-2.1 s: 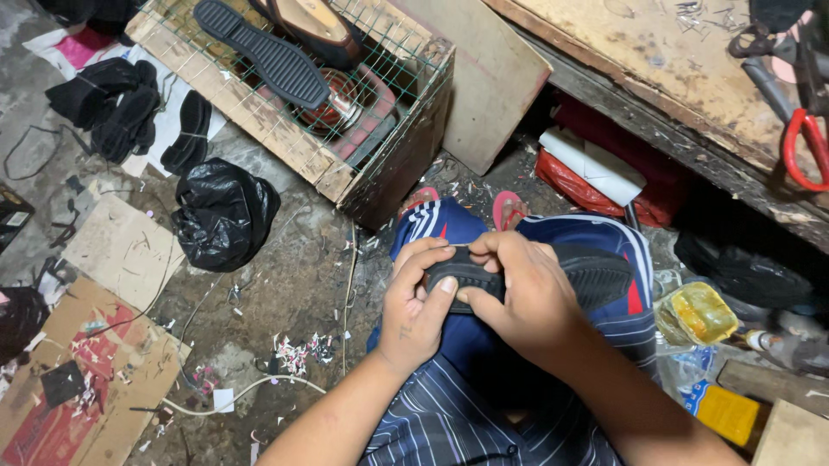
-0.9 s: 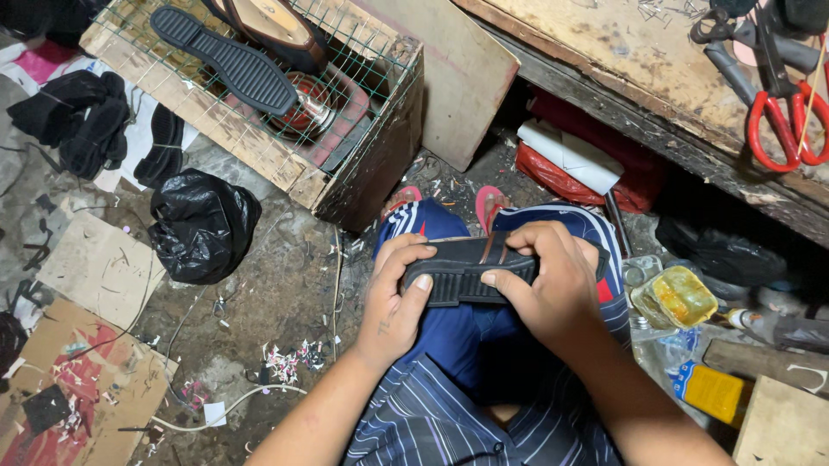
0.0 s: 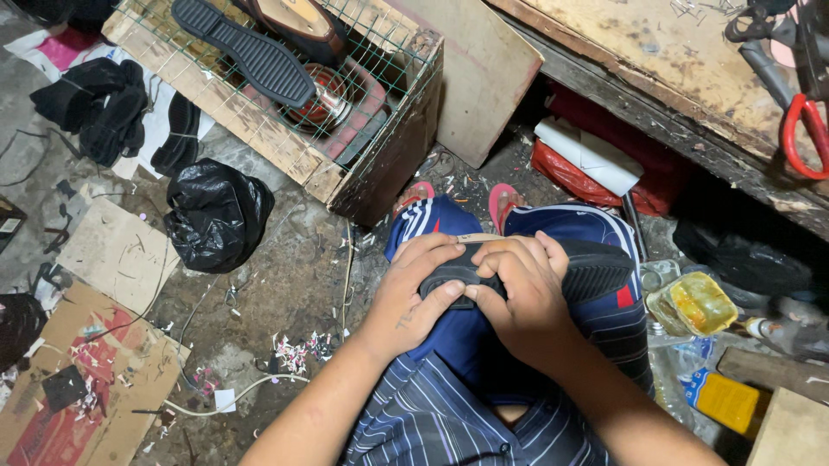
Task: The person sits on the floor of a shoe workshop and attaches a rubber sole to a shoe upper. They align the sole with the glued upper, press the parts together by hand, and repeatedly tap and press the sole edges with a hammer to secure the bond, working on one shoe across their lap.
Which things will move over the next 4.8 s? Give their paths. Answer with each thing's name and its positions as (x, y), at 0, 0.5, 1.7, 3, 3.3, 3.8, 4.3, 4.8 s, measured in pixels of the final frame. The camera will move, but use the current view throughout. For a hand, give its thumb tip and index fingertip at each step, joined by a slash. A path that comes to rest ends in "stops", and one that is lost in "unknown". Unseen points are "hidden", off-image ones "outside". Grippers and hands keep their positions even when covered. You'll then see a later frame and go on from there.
black sandal with brown straps and ribbed sole: (523, 271) (522, 273) (514, 263) (516, 270) (515, 275) (514, 275) (518, 244) (496, 281)
left hand: (458, 289)/(458, 252) (458, 283)/(456, 251) (493, 277)/(489, 227) (513, 288)/(501, 239) (539, 307)/(540, 237) (537, 305)/(532, 250) (482, 230)/(465, 183) (486, 305)/(485, 265)
right hand: (472, 292)/(485, 276) (473, 299)/(489, 263) (550, 278)/(562, 243) (566, 277)/(592, 255) (564, 289)/(593, 259) (578, 294)/(612, 265) (552, 321)/(603, 244) (515, 306)/(528, 269)

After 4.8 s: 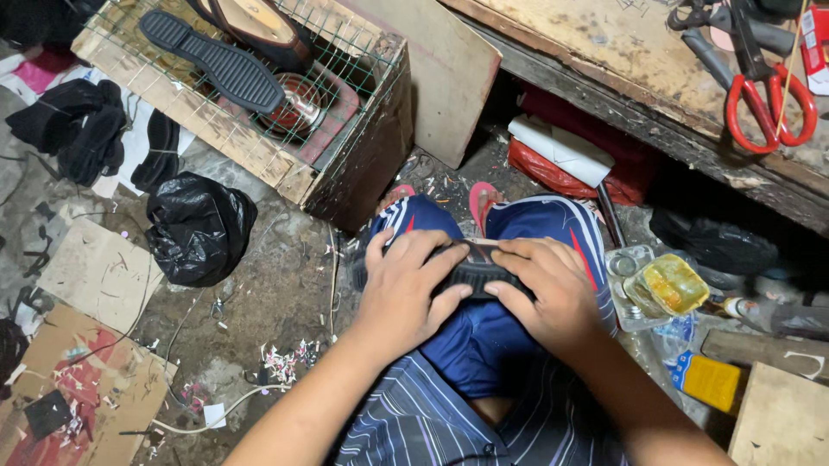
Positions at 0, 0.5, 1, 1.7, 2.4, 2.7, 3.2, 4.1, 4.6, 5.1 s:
black sandal with brown straps and ribbed sole: (469, 269) (468, 266) (464, 274) (459, 274) (453, 278) (456, 276) (456, 268) (450, 278) (449, 279) (441, 287)
left hand: (460, 293)/(457, 255) (470, 274)/(460, 262) (473, 279)/(464, 268) (495, 289)/(482, 251) (496, 293)/(482, 269) (496, 287)/(481, 255) (445, 279)/(439, 255) (439, 284)/(427, 250) (415, 282)/(405, 271) (407, 292)/(397, 274)
right hand: (490, 293)/(499, 256) (492, 274)/(503, 266) (485, 279)/(499, 266) (509, 296)/(528, 271) (504, 300)/(536, 258) (507, 296)/(531, 247) (476, 285)/(481, 258) (463, 288)/(469, 257) (435, 285)/(446, 260) (428, 288)/(433, 257)

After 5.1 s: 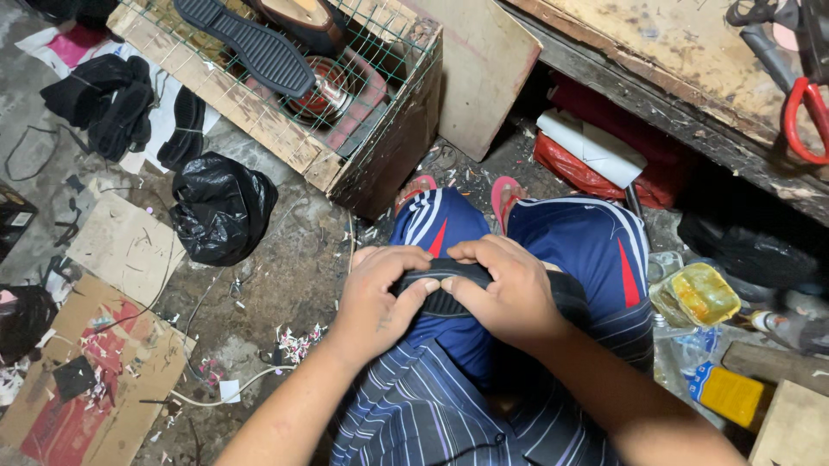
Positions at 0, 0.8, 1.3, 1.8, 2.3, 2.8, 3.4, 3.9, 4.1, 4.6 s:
black sandal with brown straps and ribbed sole: (464, 283) (529, 260) (537, 276) (490, 275) (483, 278) (472, 276) (474, 277) (474, 282) (500, 260) (518, 274)
left hand: (429, 287)/(420, 268) (541, 295)/(531, 214) (540, 308)/(540, 238) (489, 297)/(491, 228) (477, 277)/(480, 241) (454, 277)/(456, 241) (450, 280)/(444, 252) (461, 293)/(456, 259) (506, 304)/(463, 208) (492, 311)/(529, 240)
right hand: (450, 283)/(458, 253) (548, 278)/(561, 236) (552, 289)/(574, 265) (509, 289)/(518, 261) (494, 286)/(504, 263) (484, 288)/(497, 266) (483, 295)/(503, 256) (488, 296)/(493, 258) (534, 261)/(532, 224) (568, 286)/(577, 243)

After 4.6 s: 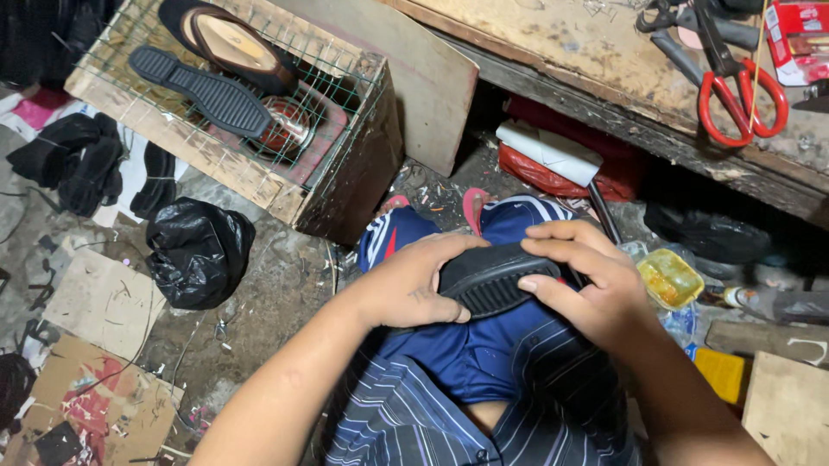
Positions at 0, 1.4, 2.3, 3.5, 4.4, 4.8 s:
black sandal with brown straps and ribbed sole: (482, 281) (478, 293) (478, 284) (468, 273) (482, 244) (489, 249)
left hand: (463, 320)/(489, 248) (454, 336)/(481, 266) (478, 309)/(498, 257) (431, 300)/(416, 259) (420, 228)/(424, 231) (430, 238)/(433, 232)
right hand: (531, 286)/(532, 245) (526, 302)/(546, 259) (508, 286)/(512, 269) (460, 297)/(473, 241) (783, 227)/(798, 223) (585, 336)/(591, 281)

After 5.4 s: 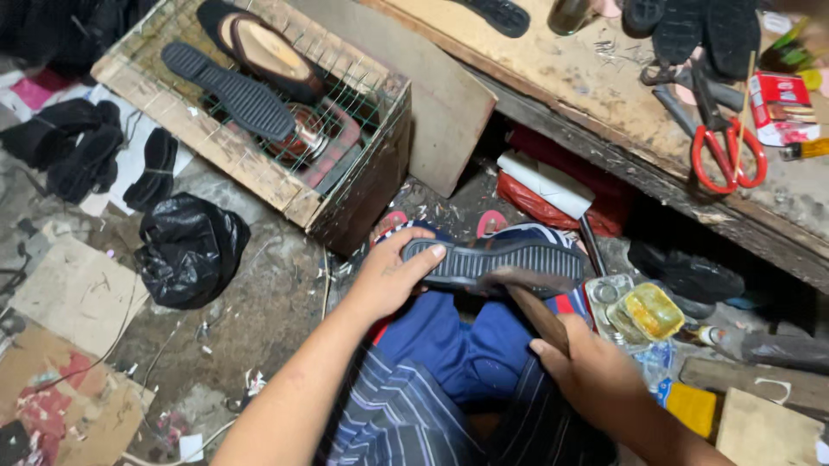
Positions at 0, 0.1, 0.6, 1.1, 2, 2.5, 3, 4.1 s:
black sandal with brown straps and ribbed sole: (494, 265) (488, 269) (486, 269) (488, 272) (492, 267) (438, 309) stops
cobbler's hammer with wooden handle: (528, 295) (583, 296) (577, 309) (760, 314) (607, 292) (546, 295) (524, 293) (516, 270)
left hand: (438, 250)/(440, 245) (437, 252)/(439, 246) (431, 253)/(434, 244) (433, 253)/(434, 245) (436, 287)/(431, 226) (423, 244)/(427, 220) (427, 251)/(430, 229) (449, 261)/(445, 243)
right hand: (555, 349)/(564, 331) (570, 347)/(580, 327) (584, 357)/(592, 349) (637, 365)/(643, 358) (561, 329)/(563, 317) (525, 306)/(525, 317) (492, 305)/(497, 319) (485, 283)/(492, 295)

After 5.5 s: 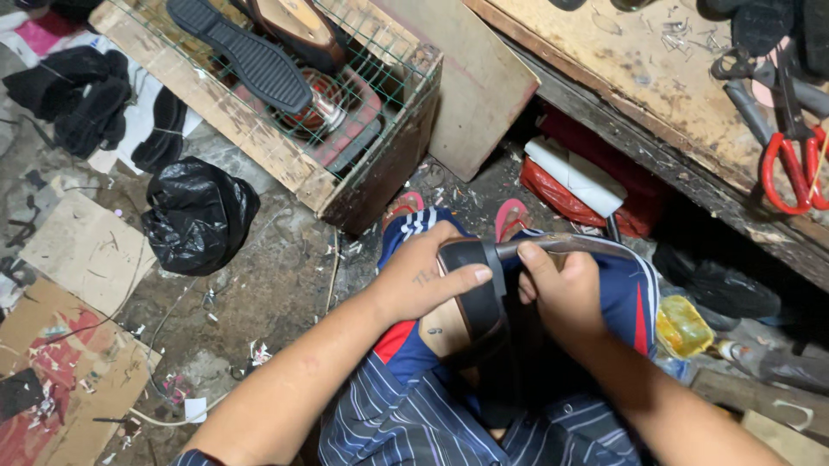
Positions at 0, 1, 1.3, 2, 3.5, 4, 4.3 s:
black sandal with brown straps and ribbed sole: (474, 308) (490, 314) (465, 305) (440, 254) (457, 237) (434, 307) (444, 312)
cobbler's hammer with wooden handle: (549, 247) (611, 315) (596, 306) (555, 305) (552, 290) (511, 367) (544, 349)
left hand: (482, 278)/(466, 251) (511, 374)/(509, 319) (510, 397)/(514, 366) (456, 303)/(399, 243) (465, 300)/(414, 221) (372, 206)/(425, 207) (408, 211)/(433, 216)
right hand: (525, 245)/(524, 256) (593, 325)/(579, 323) (563, 329)/(573, 356) (526, 315)/(526, 322) (519, 288)/(516, 276) (493, 371)/(508, 347) (507, 359)/(512, 344)

